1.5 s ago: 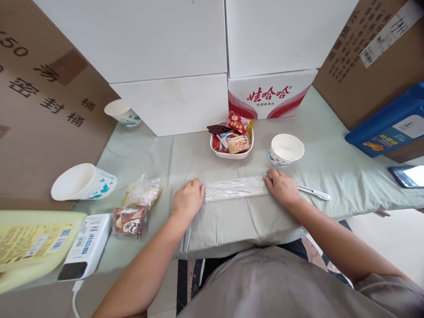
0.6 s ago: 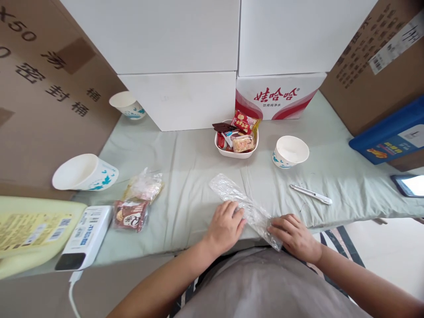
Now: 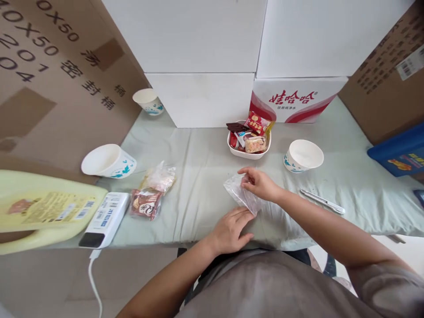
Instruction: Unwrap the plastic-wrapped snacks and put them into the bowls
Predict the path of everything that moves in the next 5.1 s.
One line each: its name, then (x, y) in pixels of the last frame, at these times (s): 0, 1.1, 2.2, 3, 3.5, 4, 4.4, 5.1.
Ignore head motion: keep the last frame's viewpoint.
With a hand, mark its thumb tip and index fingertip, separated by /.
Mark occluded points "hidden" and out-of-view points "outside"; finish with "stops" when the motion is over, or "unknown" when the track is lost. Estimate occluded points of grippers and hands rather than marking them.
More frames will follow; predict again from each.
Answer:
clear plastic wrap: (241, 193) (241, 196) (234, 193) (234, 191) (302, 151) hidden hidden (295, 152)
clear plastic wrap: (161, 175) (161, 175) (161, 175) (161, 175) (161, 175) (161, 175) (167, 177) (249, 180)
yellow snack packet: (158, 180) (158, 180) (158, 180) (158, 180) (158, 180) (158, 180) (187, 179) (239, 176)
white paper bowl with teal print: (304, 156) (304, 156) (304, 156) (304, 156) (304, 156) (301, 156) (316, 166) (304, 149)
left hand: (251, 235)/(255, 217) (237, 195)/(242, 186) (227, 190)/(235, 179) (228, 190)/(229, 185) (229, 189)/(230, 187) (229, 190)/(231, 186) (170, 182)/(169, 170) (257, 195)/(259, 180)
right hand: (243, 185)/(238, 174) (253, 214)/(246, 203) (237, 188)/(235, 188) (239, 190)/(235, 187) (301, 155)/(297, 154) (296, 161)/(293, 162) (315, 181)/(316, 176) (302, 165)/(298, 162)

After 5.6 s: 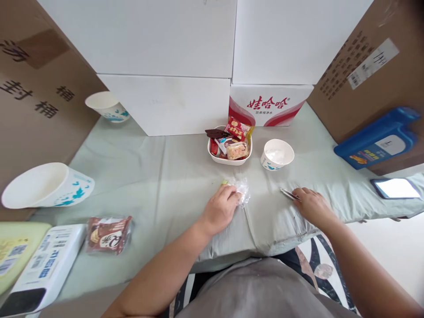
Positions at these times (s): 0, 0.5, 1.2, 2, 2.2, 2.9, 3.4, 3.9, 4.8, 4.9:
clear plastic wrap: (240, 189) (239, 194) (210, 186) (245, 204) (242, 210) (250, 206) (247, 210) (238, 213) (248, 210) (247, 215)
yellow snack packet: (230, 185) (236, 195) (223, 193) (252, 196) (253, 197) (252, 148) (235, 137) stops
white pen-shaped cutter: (293, 197) (271, 195) (293, 193) stops
left hand: (234, 200)/(244, 198) (242, 202)/(240, 188) (197, 175)/(198, 166) (236, 211)/(244, 212) (230, 203)/(235, 186) (237, 219)/(239, 183) (228, 198)/(229, 183) (235, 203)/(237, 187) (230, 226)/(223, 219) (229, 230)/(223, 221)
right hand: (295, 199)/(291, 196) (275, 196)/(267, 192) (234, 203)/(232, 188) (266, 212)/(256, 211) (262, 215)/(266, 215) (250, 155)/(248, 139) (230, 181)/(223, 179) (233, 218)/(238, 185) (280, 221)/(276, 219) (279, 226)/(274, 221)

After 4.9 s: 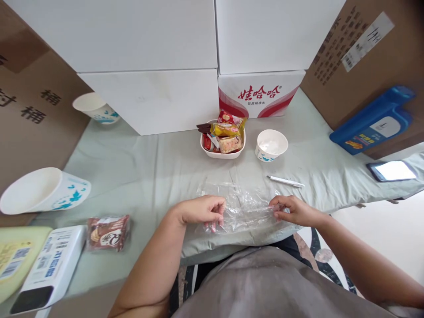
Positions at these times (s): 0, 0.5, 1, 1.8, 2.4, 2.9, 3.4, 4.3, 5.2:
clear plastic wrap: (242, 207) (245, 205) (246, 203) (240, 210) (233, 206) (235, 202) (238, 201) (236, 199) (233, 195)
left hand: (224, 221)/(219, 214) (222, 202)/(222, 199) (220, 204)/(221, 202) (219, 213)/(220, 207) (208, 209)/(202, 202) (217, 187)/(216, 188) (248, 220)/(252, 194) (202, 214)/(205, 212) (223, 208)/(216, 187)
right hand: (274, 215)/(270, 210) (269, 184)/(269, 184) (274, 177)/(275, 181) (267, 190)/(268, 188) (268, 193)/(265, 190) (267, 194)/(263, 189) (256, 208)/(253, 186) (275, 208)/(270, 207) (257, 231)/(253, 196)

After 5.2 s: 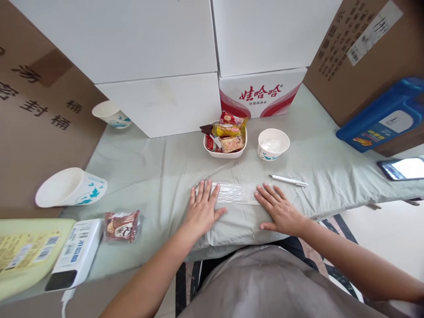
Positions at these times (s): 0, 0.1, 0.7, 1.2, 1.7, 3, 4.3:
clear plastic wrap: (235, 193) (236, 195) (231, 201) (218, 199) (224, 196) (223, 193) (268, 140)
left hand: (225, 206)/(219, 185) (221, 204)/(215, 187) (242, 237)/(245, 220) (229, 221)/(227, 217) (217, 195)/(219, 196) (214, 194)/(218, 187) (217, 194)/(217, 190)
right hand: (259, 228)/(255, 194) (265, 231)/(260, 201) (248, 204)/(242, 199) (215, 185)/(209, 182) (223, 177)/(219, 171) (223, 189)/(224, 189) (268, 141)/(266, 140)

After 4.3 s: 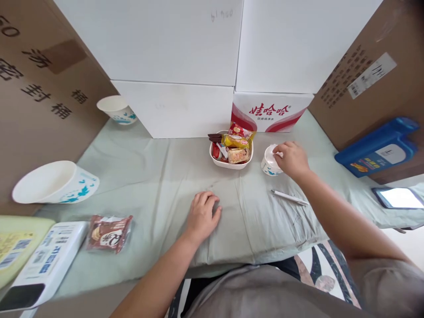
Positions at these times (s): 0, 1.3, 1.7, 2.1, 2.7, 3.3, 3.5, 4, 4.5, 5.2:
clear plastic wrap: (110, 233) (230, 205) (242, 201) (237, 201) (235, 199) (232, 199) (220, 205) (231, 203) (217, 196) (233, 201)
brown snack packet: (109, 233) (220, 206) (233, 199) (235, 201) (233, 199) (231, 200) (229, 202) (230, 204) (230, 210) (238, 220)
white pen-shaped cutter: (290, 197) (285, 200) (278, 206) (244, 204) (285, 197) (290, 201) stops
left hand: (217, 206)/(218, 202) (213, 198)/(216, 191) (225, 193)/(224, 184) (227, 202)/(230, 191) (204, 184)/(201, 181) (219, 191)/(221, 194) (207, 182)/(209, 185) (225, 201)/(226, 193) (232, 218)/(231, 211) (231, 225)/(234, 208)
right hand: (273, 157)/(271, 156) (286, 204)/(284, 199) (280, 210)/(276, 205) (247, 209)/(243, 205) (284, 198)/(283, 193) (247, 205)/(240, 197) (243, 203)/(239, 193) (244, 202)/(234, 198) (236, 212)/(229, 205) (241, 218)/(240, 217)

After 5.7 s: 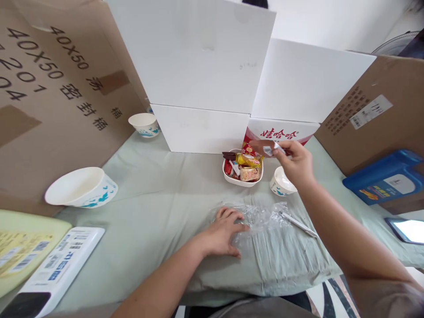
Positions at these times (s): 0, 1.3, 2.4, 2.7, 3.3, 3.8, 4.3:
clear plastic wrap: (262, 222) (249, 228) (240, 229) (236, 228) (241, 221) stops
brown snack packet: (264, 148) (249, 151) stops
left hand: (242, 260)/(251, 232) (218, 229)/(223, 232) (215, 225)/(213, 224) (204, 235)/(204, 226) (208, 221)/(207, 220) (210, 233)/(206, 226) (227, 236)/(232, 235)
right hand: (272, 150)/(273, 150) (284, 250)/(275, 253) (266, 220)/(268, 222) (268, 216)/(267, 221) (272, 212)/(269, 213) (269, 209)/(269, 207) (264, 209)/(263, 206)

